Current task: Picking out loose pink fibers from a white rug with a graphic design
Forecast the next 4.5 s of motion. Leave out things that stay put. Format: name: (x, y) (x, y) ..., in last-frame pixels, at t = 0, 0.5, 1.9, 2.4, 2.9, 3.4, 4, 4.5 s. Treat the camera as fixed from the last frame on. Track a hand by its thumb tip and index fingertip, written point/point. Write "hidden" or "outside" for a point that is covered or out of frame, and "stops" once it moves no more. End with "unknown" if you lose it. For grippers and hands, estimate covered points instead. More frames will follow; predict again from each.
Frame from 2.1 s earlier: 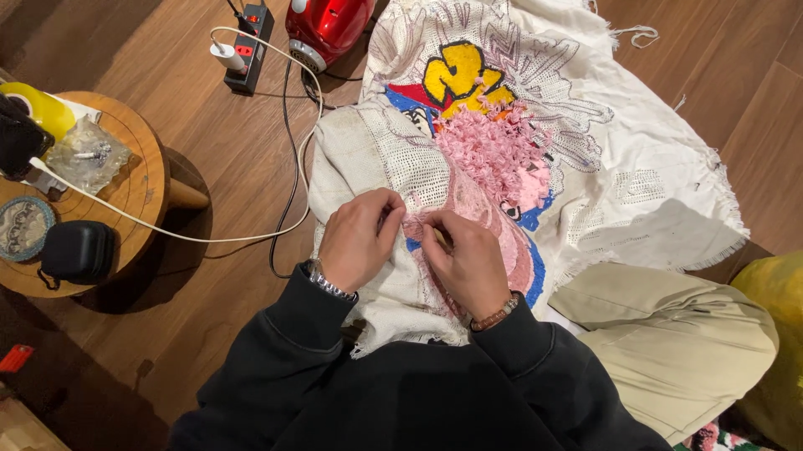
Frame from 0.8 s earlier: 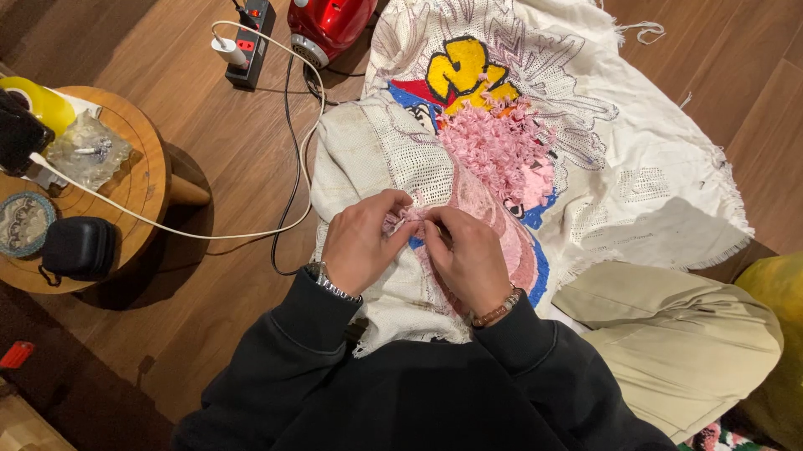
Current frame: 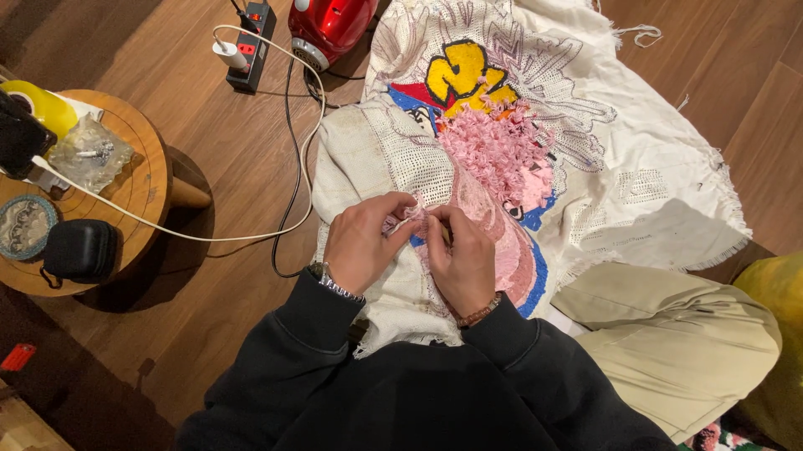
small clump of pink fibers: (401, 219) (401, 221) (402, 219) (410, 214) (419, 197) hidden hidden hidden
left hand: (413, 228)/(413, 207) (411, 231)/(413, 213) (413, 230)/(413, 216) (414, 232)/(414, 200) (402, 216)/(409, 207) (410, 176)/(417, 177) (448, 150)/(469, 136) (416, 240)/(418, 198)
right hand: (431, 218)/(430, 217) (429, 228)/(427, 225) (431, 215)/(430, 213) (425, 221)/(423, 218) (420, 206)/(424, 192) (463, 186)/(479, 159) (475, 218)/(466, 204) (437, 234)/(435, 230)

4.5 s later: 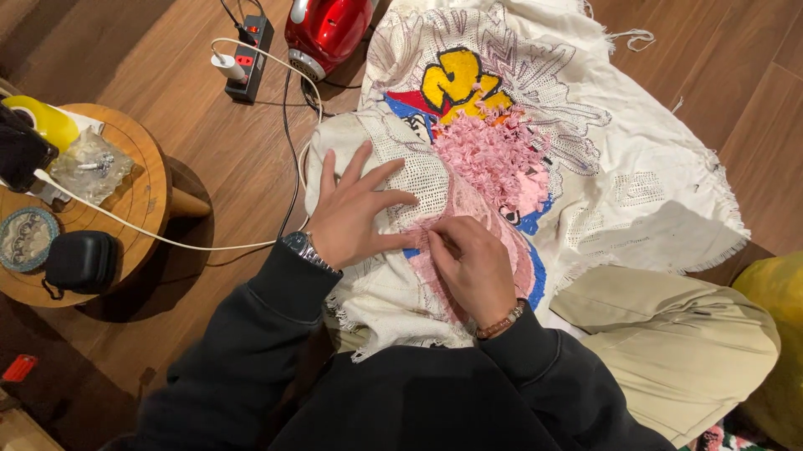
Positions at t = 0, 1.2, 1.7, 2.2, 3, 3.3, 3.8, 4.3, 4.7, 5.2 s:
small clump of pink fibers: hidden hidden (411, 223) (407, 234) (407, 235) (404, 239) (413, 224) (410, 227) hidden hidden
left hand: (411, 245)/(412, 203) (414, 216)/(410, 215) (415, 232)/(413, 209) (414, 228)/(415, 227) (415, 234)/(408, 234) (413, 237)/(404, 238) (421, 225)/(418, 221) (415, 228)/(410, 226) (424, 232)/(415, 204) (417, 219)/(412, 226)

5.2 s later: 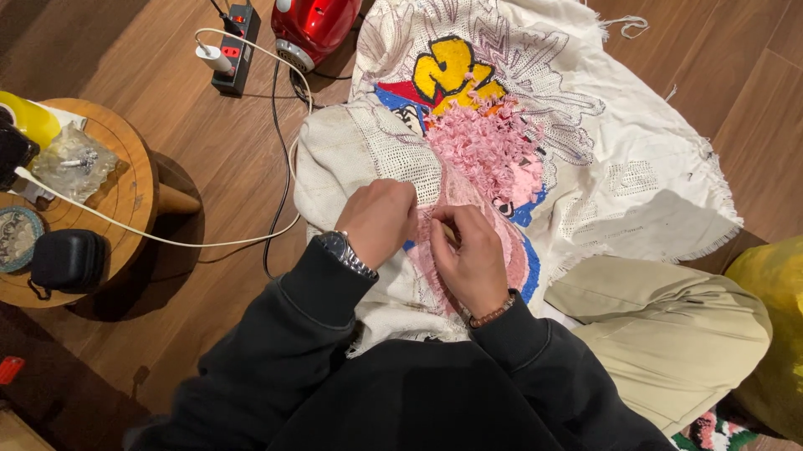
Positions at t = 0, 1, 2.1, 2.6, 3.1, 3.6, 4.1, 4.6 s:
left hand: (410, 214)/(405, 221) (409, 209)/(408, 199) (410, 216)/(413, 210) (407, 208)/(404, 205) (415, 220)/(419, 201) (409, 211)/(411, 209) stops

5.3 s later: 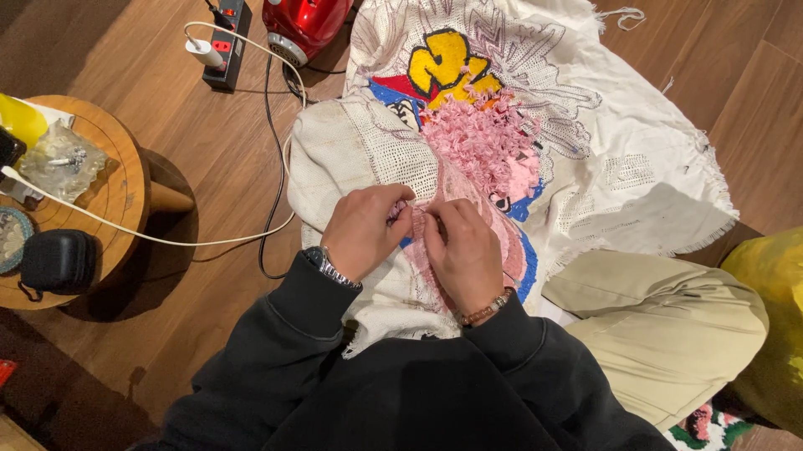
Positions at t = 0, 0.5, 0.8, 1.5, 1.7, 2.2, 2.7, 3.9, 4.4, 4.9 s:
left hand: (406, 211)/(412, 197) (407, 211)/(411, 202) (409, 208)/(412, 204) (411, 206)/(409, 208) (413, 209)/(402, 209) (405, 203)/(400, 205) (415, 212)/(421, 206) (416, 202)/(415, 202) (405, 212)/(401, 206) (421, 219)/(412, 216)

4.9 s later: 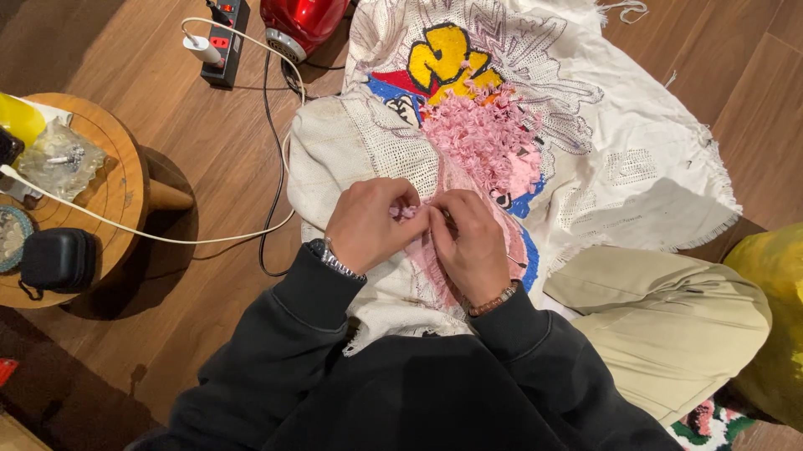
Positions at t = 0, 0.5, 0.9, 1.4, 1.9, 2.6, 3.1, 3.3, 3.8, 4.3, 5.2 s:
left hand: (422, 213)/(413, 209) (418, 210)/(414, 206) (416, 208)/(414, 198) (414, 206)/(414, 200) (413, 203)/(414, 199) (419, 203)/(415, 199) (413, 198)/(413, 198) (412, 199)/(413, 197) (414, 198)/(416, 191) (410, 188)/(409, 191) (412, 185)/(408, 190)

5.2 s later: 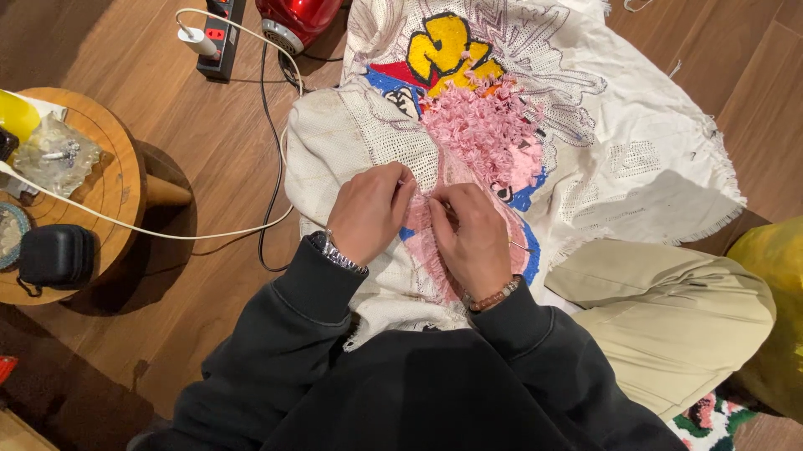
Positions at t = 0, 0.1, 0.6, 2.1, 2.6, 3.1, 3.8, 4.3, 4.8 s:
small clump of pink fibers: hidden hidden hidden hidden (408, 195) (404, 200) (398, 177) (397, 192) (385, 195)
left hand: (411, 184)/(407, 189) (412, 184)/(408, 188) (412, 189)/(410, 189) (418, 192)/(412, 196) (419, 196)/(414, 194) (419, 200)/(418, 193) (405, 179)/(401, 181) (394, 199)/(414, 191) (382, 204)/(395, 196)
right hand: (432, 203)/(434, 202) (432, 201)/(432, 199) (433, 196)/(433, 197) (425, 204)/(426, 193) (440, 194)/(437, 195) (464, 166)/(494, 129) (448, 205)/(452, 186) (462, 206)/(462, 190) (458, 208)/(461, 197)

